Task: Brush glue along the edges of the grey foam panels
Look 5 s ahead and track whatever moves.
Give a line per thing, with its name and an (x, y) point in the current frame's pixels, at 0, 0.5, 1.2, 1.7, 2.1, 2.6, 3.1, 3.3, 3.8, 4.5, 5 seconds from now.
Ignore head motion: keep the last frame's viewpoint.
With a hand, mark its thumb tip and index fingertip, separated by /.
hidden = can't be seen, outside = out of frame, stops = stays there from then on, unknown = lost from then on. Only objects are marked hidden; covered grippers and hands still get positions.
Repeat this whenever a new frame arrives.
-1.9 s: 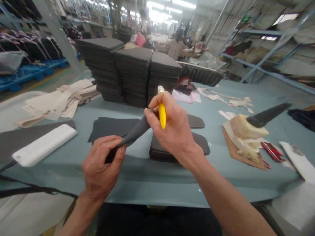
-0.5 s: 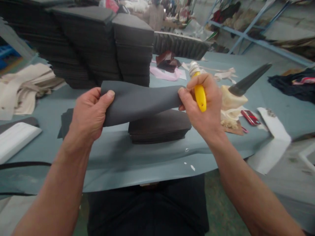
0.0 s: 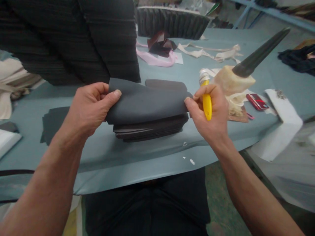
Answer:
yellow-handled glue brush: (206, 95) (204, 103) (202, 107) (201, 106) (200, 107) (200, 108) (200, 107) (200, 107) (200, 107) (201, 105) (203, 103)
dark grey tapered fabric panel: (147, 103) (151, 112) (153, 115) (153, 114) (153, 113) (153, 114) (153, 114) (153, 115) (148, 116) stops
left hand: (121, 92)/(120, 97) (124, 103)/(119, 110) (124, 106)/(121, 110) (125, 101)/(118, 107) (120, 84)/(123, 92) (121, 89)/(127, 97) (122, 93)/(125, 96) (119, 95)/(123, 96) (116, 95)/(114, 89) (149, 116)/(150, 112) unknown
right hand: (184, 100)/(194, 98) (186, 107)/(196, 108) (184, 110)/(193, 111) (183, 113)/(191, 113) (184, 112)/(190, 112) (184, 112)/(191, 113) (183, 112)/(190, 112) (183, 112)/(190, 112) (184, 111)/(190, 111) (187, 109)/(191, 110) (187, 107)/(192, 107)

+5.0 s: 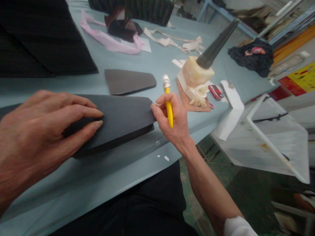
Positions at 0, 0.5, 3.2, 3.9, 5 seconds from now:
yellow-handled glue brush: (168, 100) (169, 101) (176, 101) (173, 106) (177, 105)
dark grey tapered fabric panel: (112, 120) (107, 123) (101, 124) stops
right hand: (152, 106)/(157, 105) (152, 108)/(158, 106) (161, 102)/(166, 105) (160, 107)/(164, 110) (170, 101)/(168, 104)

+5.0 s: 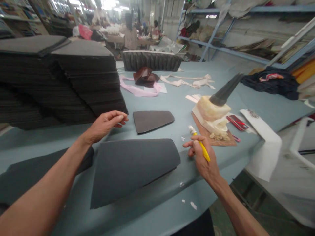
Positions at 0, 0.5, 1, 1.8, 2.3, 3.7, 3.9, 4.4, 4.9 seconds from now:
yellow-handled glue brush: (200, 143) (190, 126) (173, 120) (165, 122) (168, 120) (169, 120) (170, 121) (171, 119) (168, 120)
left hand: (126, 115)/(126, 117) (134, 120)/(138, 117) (137, 126)/(141, 122) (139, 128)/(141, 123) (140, 128)/(141, 123) (139, 128)/(139, 122) (139, 126)/(140, 123) (138, 125)/(140, 123) (141, 126)/(141, 126)
right hand: (193, 139)/(190, 140) (197, 118)/(188, 124) (178, 110)/(171, 120) (168, 112)/(164, 122) (173, 109)/(170, 118) (171, 113)/(168, 119) (171, 117)/(168, 120) (173, 119)/(169, 119) (168, 121)/(165, 120)

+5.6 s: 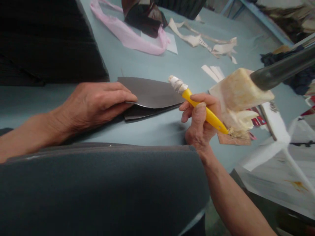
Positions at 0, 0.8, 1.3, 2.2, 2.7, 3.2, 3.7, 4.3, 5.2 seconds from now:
yellow-handled glue brush: (196, 104) hidden hidden (284, 193) (246, 171) hidden hidden hidden outside
grey tapered foam panel: (152, 92) (158, 39) hidden outside (129, 213) hidden hidden hidden hidden

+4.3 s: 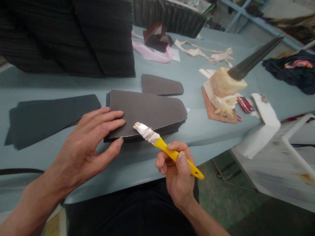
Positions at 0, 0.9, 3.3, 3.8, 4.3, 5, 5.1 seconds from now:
yellow-handled glue brush: (167, 149) (183, 145) (199, 138) (200, 141) (189, 145) (183, 153) (179, 156)
right hand: (180, 150)/(166, 152) (197, 149)/(183, 149) (193, 145)/(191, 143) (195, 148)/(194, 146) (183, 152)/(182, 151) (177, 159)/(174, 157) (173, 163)/(170, 161)

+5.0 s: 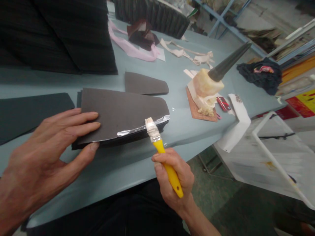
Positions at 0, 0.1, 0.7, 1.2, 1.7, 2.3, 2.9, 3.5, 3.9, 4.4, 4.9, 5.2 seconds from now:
yellow-handled glue brush: (163, 156) (159, 160) (183, 150) (169, 158) (163, 166) (153, 171) (139, 181) (102, 204) (103, 200) (97, 203) (84, 214) (81, 221)
left hand: (91, 145)/(102, 124) (91, 145)/(102, 124) (92, 145)/(103, 124) (92, 144)/(102, 124) (97, 143)/(103, 127) (97, 146)/(102, 127) (97, 148)/(102, 125) (97, 149)/(81, 112) (96, 150)/(77, 113) (97, 150)/(75, 113) (102, 149)/(76, 112) (100, 149)/(76, 111)
right hand: (157, 163)/(153, 162) (154, 167)/(149, 167) (180, 152)/(173, 148) (159, 162)/(154, 158) (156, 172)/(150, 165) (144, 176)/(138, 171) (125, 194)/(122, 184) (80, 224)/(87, 205) outside/(75, 211) (58, 228)/(66, 212) outside/(50, 228) unknown

